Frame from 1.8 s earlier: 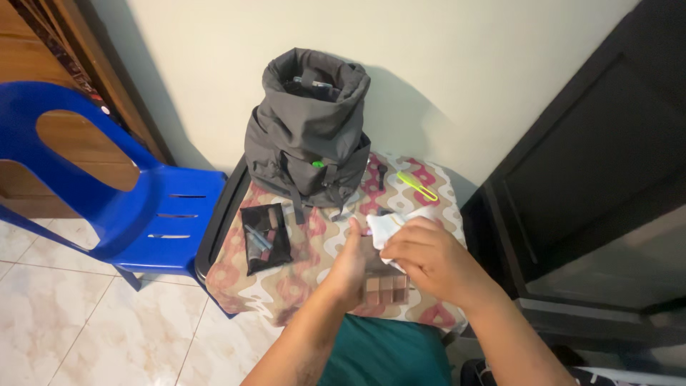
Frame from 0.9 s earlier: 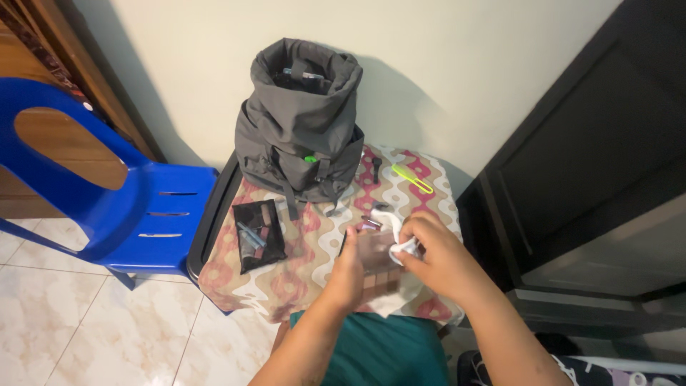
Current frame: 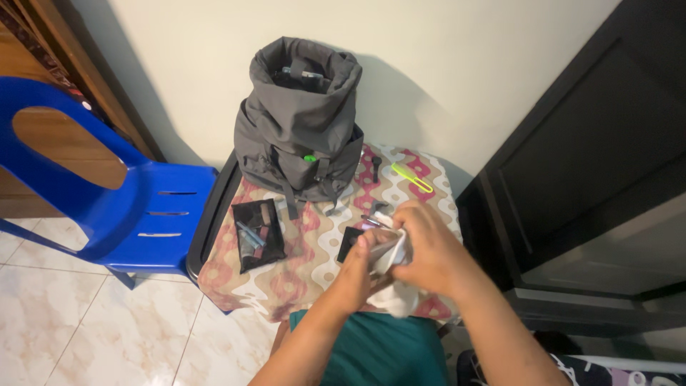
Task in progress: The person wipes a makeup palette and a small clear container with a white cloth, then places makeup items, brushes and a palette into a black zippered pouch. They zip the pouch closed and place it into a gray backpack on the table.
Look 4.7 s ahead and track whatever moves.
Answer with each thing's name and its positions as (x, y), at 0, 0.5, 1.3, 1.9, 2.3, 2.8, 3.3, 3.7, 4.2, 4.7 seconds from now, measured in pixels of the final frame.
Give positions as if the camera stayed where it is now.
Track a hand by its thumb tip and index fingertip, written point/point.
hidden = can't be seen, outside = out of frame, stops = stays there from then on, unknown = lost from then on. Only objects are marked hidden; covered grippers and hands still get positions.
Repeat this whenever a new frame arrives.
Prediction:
clear-lidded eyeshadow palette: (379, 268) (383, 270) (379, 259) (385, 273) (386, 276) (397, 273) (450, 290) (513, 382) outside outside
white cloth: (394, 263) (390, 301) (412, 271) (449, 231) (435, 238) (409, 241) (511, 266) (553, 366) outside outside
left hand: (359, 237)/(396, 244) (365, 239)/(397, 250) (342, 222)/(391, 228) (345, 212)/(411, 245) (346, 216)/(409, 243) (365, 229)/(399, 234) (432, 225)/(465, 271) (529, 314)/(565, 358) outside outside
right hand: (397, 266)/(399, 225) (395, 268)/(387, 224) (440, 235)/(437, 229) (500, 245)/(495, 232) (471, 246)/(464, 236) (416, 243)/(407, 231) (532, 272)/(524, 252) (547, 373)/(556, 357) outside outside

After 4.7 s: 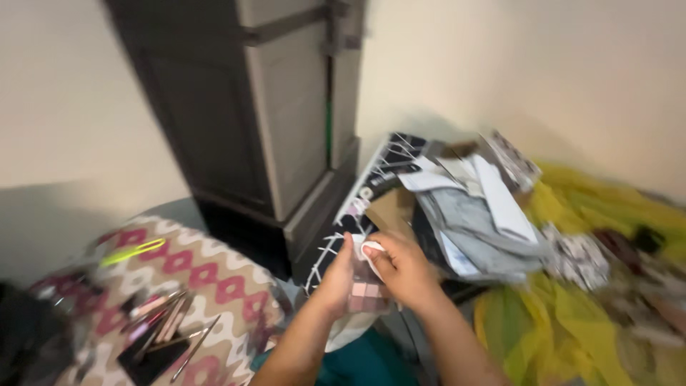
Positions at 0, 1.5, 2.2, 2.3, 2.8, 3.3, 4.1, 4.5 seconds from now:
clear-lidded eyeshadow palette: (368, 287) (368, 261) (373, 248) (378, 250) (397, 253) (401, 251) (399, 244) (379, 234)
white cloth: (370, 255) (381, 297) (372, 332) (373, 326) (390, 324) (399, 330) (400, 329) (399, 315)
left hand: (344, 238)/(387, 259) (308, 230)/(362, 213) (329, 243)/(352, 215) (340, 245)/(359, 213) (408, 273)/(372, 224) (410, 263)/(373, 225) (382, 258)/(371, 242) (360, 245)/(355, 236)
right hand: (368, 252)/(368, 244) (409, 272)/(392, 257) (379, 294)/(394, 262) (378, 296)/(407, 248) (428, 273)/(395, 261) (436, 266)/(382, 269) (439, 254)/(392, 297) (427, 286)/(408, 267)

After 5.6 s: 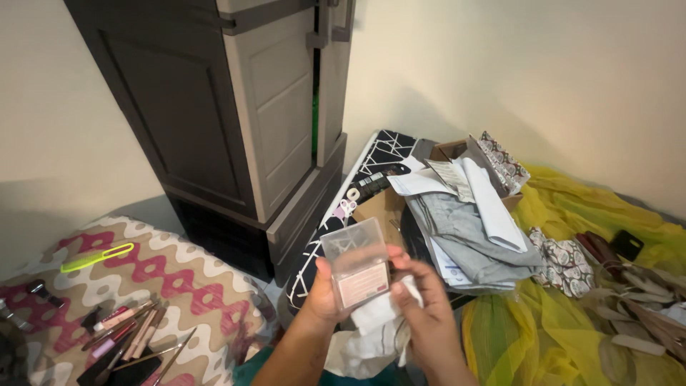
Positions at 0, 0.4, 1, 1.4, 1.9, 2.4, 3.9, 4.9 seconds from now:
clear-lidded eyeshadow palette: (358, 266) (349, 265) (345, 254) (344, 260) (340, 260) (319, 265) (125, 351) outside
white cloth: (381, 327) (370, 312) (347, 316) (343, 322) (333, 334) (319, 343) outside outside
left hand: (311, 260)/(394, 249) (309, 274)/(374, 239) (311, 275)/(371, 242) (303, 277)/(370, 245) (307, 274)/(360, 247) (285, 276)/(343, 251) (52, 385)/(134, 305) outside
right hand: (400, 290)/(400, 270) (391, 281)/(394, 267) (357, 296)/(345, 274) (350, 302)/(340, 287) (346, 303)/(331, 285) (333, 308)/(314, 291) outside/(106, 321) outside/(81, 351)

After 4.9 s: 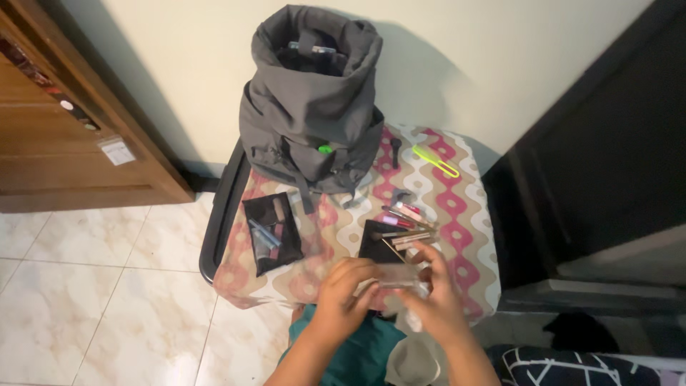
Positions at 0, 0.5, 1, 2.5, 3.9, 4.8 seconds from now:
clear-lidded eyeshadow palette: (394, 276) (330, 234) (291, 221) hidden hidden hidden
white cloth: (413, 354) (356, 286) (331, 270) (326, 275) (328, 277) (445, 247)
left hand: (379, 285)/(376, 272) (288, 257)/(278, 236) (253, 225)/(241, 213) (250, 232)/(238, 216) (275, 239)/(271, 220) (302, 247)/(276, 222)
right hand: (397, 290)/(414, 247) (339, 237)/(337, 240) (298, 221)/(295, 215) (292, 237)/(290, 237) (299, 241)/(295, 232) (469, 210)/(489, 186)

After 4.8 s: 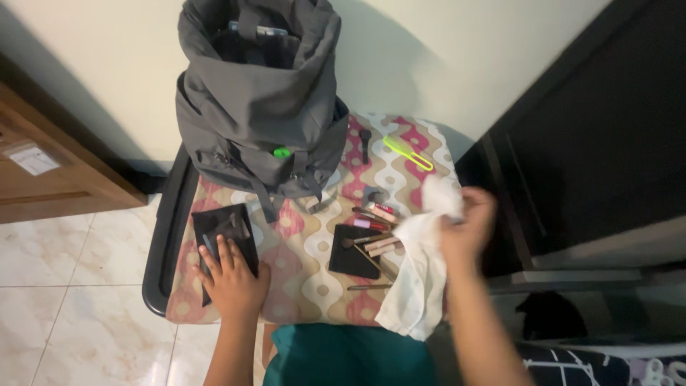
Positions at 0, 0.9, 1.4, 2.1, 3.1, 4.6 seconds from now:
white cloth: (420, 263) (426, 277) (409, 287) (400, 298) (369, 268) (369, 268)
lip tint with lilac cap: (369, 224) (470, 214) (398, 229) (332, 228) (259, 254) hidden
left hand: (262, 266)/(228, 241) (311, 257)/(289, 226) (393, 236)/(409, 220) (342, 233)/(345, 232) (235, 293)/(182, 263) (203, 252)/(189, 236)
right hand: (445, 215)/(465, 189) (477, 214)/(461, 208) (411, 239)/(403, 226) (371, 258)/(376, 242) (263, 250)/(267, 249) (241, 253)/(245, 241)

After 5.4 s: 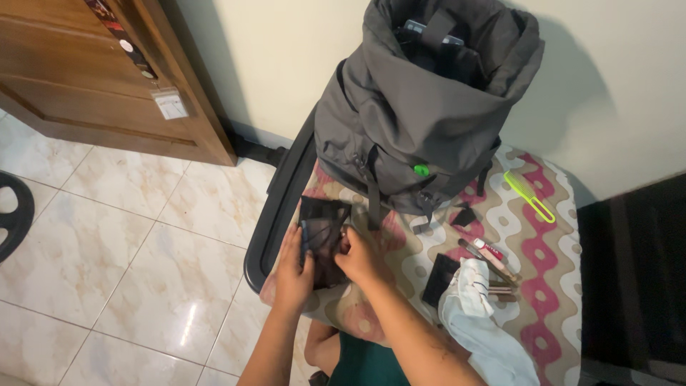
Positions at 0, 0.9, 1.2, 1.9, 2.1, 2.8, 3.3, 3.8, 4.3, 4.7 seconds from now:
white cloth: (482, 320) (525, 346) (558, 349) (638, 385) outside outside outside outside outside outside
beige concealer tube: (501, 289) (501, 289) (501, 289) (511, 290) (519, 297) (561, 337) outside outside outside outside
left hand: (310, 252)/(300, 227) (356, 282)/(350, 267) (401, 291)/(397, 272) (486, 302)/(490, 293) (494, 300)/(495, 291) outside/(597, 372) outside outside outside outside
right hand: (336, 252)/(341, 237) (555, 343)/(576, 333) (600, 350)/(616, 341) outside/(649, 345) outside/(671, 364) (550, 372)/(576, 355) outside outside outside outside

